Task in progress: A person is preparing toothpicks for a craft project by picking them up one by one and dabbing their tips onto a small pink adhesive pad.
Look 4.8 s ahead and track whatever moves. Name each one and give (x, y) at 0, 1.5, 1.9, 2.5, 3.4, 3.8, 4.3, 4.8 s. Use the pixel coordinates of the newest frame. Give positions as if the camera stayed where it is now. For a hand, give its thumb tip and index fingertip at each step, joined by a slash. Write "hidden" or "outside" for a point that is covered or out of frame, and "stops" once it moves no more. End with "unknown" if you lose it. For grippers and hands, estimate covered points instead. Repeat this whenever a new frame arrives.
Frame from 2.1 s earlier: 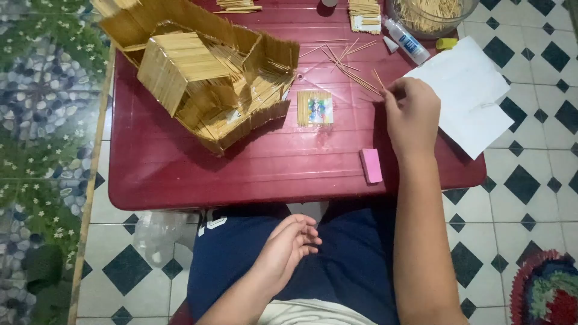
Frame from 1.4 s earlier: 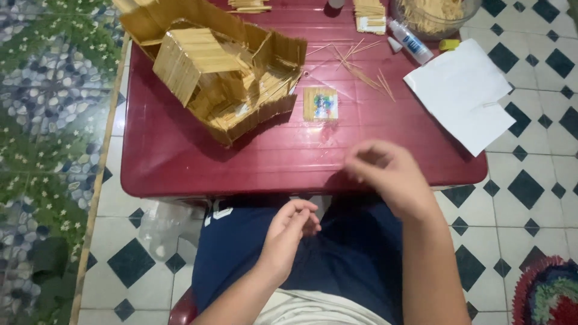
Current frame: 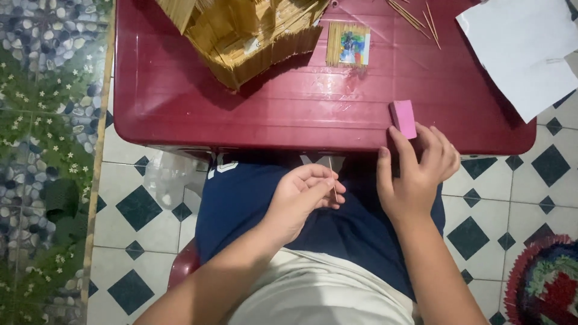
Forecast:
small pink block: (404, 119) (396, 127) (385, 146) (364, 161) (353, 158) (341, 162) (341, 167) (348, 167)
left hand: (333, 180)/(337, 176) (335, 183)/(337, 176) (335, 184)/(337, 177) (336, 184)/(338, 177) (335, 184)/(340, 184) (337, 186)/(340, 189) (332, 182)/(337, 185) (325, 178)/(332, 181)
right hand: (387, 145)/(392, 130) (396, 147)/(390, 137) (391, 152)/(385, 151) (364, 171)/(378, 160) (372, 162)/(357, 151) (357, 163)/(342, 157) (355, 163)/(339, 168) (360, 161)/(347, 169)

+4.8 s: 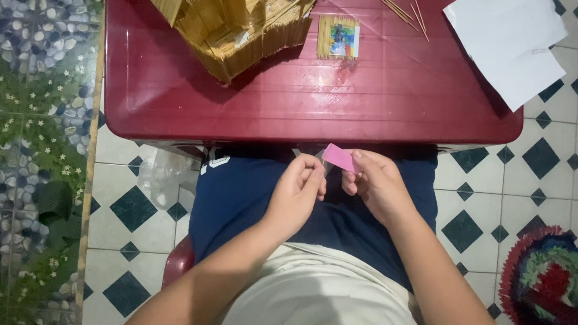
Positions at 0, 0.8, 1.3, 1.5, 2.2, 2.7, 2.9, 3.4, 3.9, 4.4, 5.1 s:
small pink block: (340, 158) (341, 158) (354, 155) (342, 161) (351, 175) (356, 166) (357, 158) (342, 167) (335, 170) (339, 168) (347, 153)
right hand: (352, 151)/(340, 160) (354, 155)/(340, 163) (369, 152)/(352, 148) (359, 159)/(344, 156) (359, 174)/(356, 160) (363, 164)/(361, 147) (365, 160)/(362, 146) (353, 167)/(350, 154) (343, 171)/(342, 158) (346, 170)/(345, 156) (356, 158)/(354, 148)

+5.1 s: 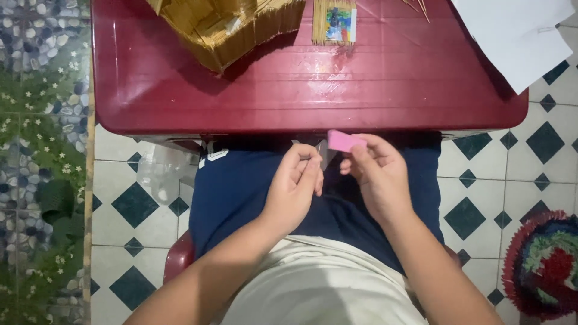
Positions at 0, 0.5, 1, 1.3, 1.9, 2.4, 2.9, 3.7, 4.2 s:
small pink block: (345, 142) (336, 151) (334, 159) (332, 162) (332, 158) (335, 157) (339, 156) (346, 146) (344, 148)
right hand: (354, 146)/(353, 136) (346, 152)/(342, 144) (341, 156)/(339, 147) (340, 161)/(339, 149) (339, 158)/(338, 146) (343, 158)/(343, 146) (349, 155)/(344, 148) (356, 148)/(353, 141) (355, 149)/(353, 142)

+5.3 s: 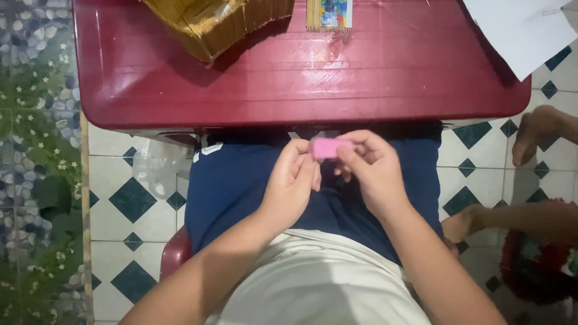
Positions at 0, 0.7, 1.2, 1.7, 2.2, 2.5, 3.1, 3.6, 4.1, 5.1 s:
small pink block: (331, 148) (340, 146) (338, 140) (331, 153) (350, 146) (350, 147) (369, 131) (341, 138) (341, 136) (336, 137)
right hand: (339, 148)/(339, 140) (348, 145)/(346, 137) (346, 140)/(347, 130) (339, 149)/(339, 139) (357, 145)/(358, 134) (357, 146)/(361, 135) (373, 138)/(377, 144) (349, 147)/(345, 153) (348, 146)/(351, 147) (341, 148)/(347, 148)

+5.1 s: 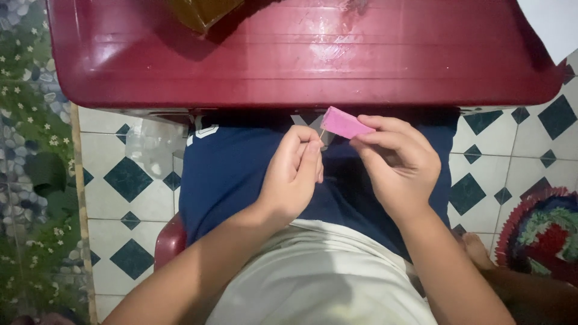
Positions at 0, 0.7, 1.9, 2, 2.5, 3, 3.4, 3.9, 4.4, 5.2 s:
small pink block: (347, 125) (378, 122) (350, 125) (350, 131) (349, 127) (349, 122) (333, 136) (343, 127) stops
right hand: (351, 137)/(359, 138) (394, 125)/(400, 123) (361, 126)/(361, 112) (360, 131)/(359, 119) (361, 128)/(358, 119) (362, 124)/(359, 113) (344, 135)/(341, 124) (354, 128)/(349, 122) (360, 125)/(356, 117) (357, 125)/(353, 117)

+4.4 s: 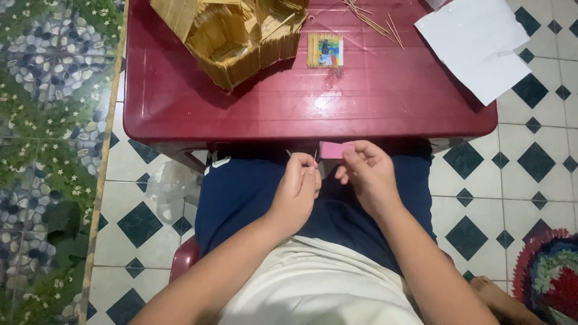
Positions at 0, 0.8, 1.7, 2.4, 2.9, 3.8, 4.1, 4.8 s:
small pink block: (336, 150) (333, 151) (338, 150) (328, 160) (338, 154) (328, 160) (328, 159) (337, 149)

